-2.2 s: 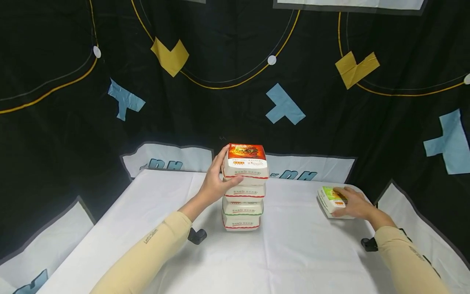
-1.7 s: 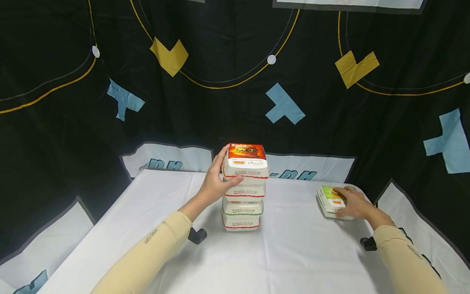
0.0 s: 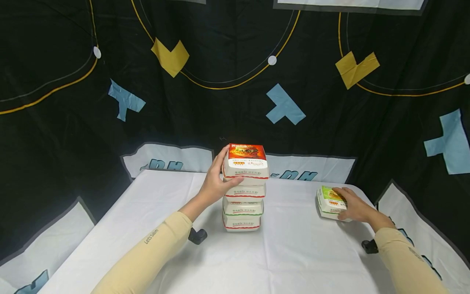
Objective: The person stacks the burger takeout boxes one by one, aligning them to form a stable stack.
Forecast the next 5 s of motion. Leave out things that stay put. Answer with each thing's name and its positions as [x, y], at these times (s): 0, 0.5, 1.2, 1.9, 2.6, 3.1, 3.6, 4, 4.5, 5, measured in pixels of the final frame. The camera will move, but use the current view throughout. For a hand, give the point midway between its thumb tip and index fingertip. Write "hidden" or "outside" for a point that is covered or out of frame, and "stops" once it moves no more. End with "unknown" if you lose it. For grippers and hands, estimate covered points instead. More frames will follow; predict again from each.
green and white burger box: [333, 203] [332, 200] [327, 194] [322, 188] [317, 182] [312, 177] [306, 171] [302, 168] [296, 160] [293, 152]
right hand: [326, 203] [325, 199] [321, 193] [317, 188] [312, 182] [305, 177] [301, 172] [297, 169] [292, 162] [289, 154]

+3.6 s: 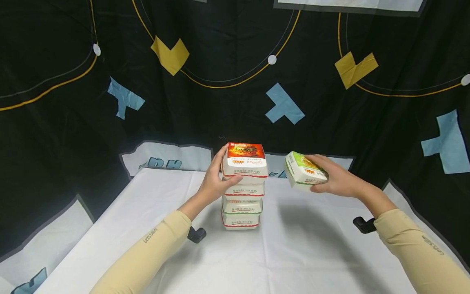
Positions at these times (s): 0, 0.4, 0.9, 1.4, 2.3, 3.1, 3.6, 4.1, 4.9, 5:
green and white burger box: [305, 171] [301, 167] [296, 159] [292, 152] [283, 141] [273, 138] [263, 137] [255, 138] [247, 139] [247, 139]
right hand: [300, 171] [296, 168] [291, 161] [288, 153] [279, 143] [268, 138] [259, 139] [251, 139] [243, 140] [243, 139]

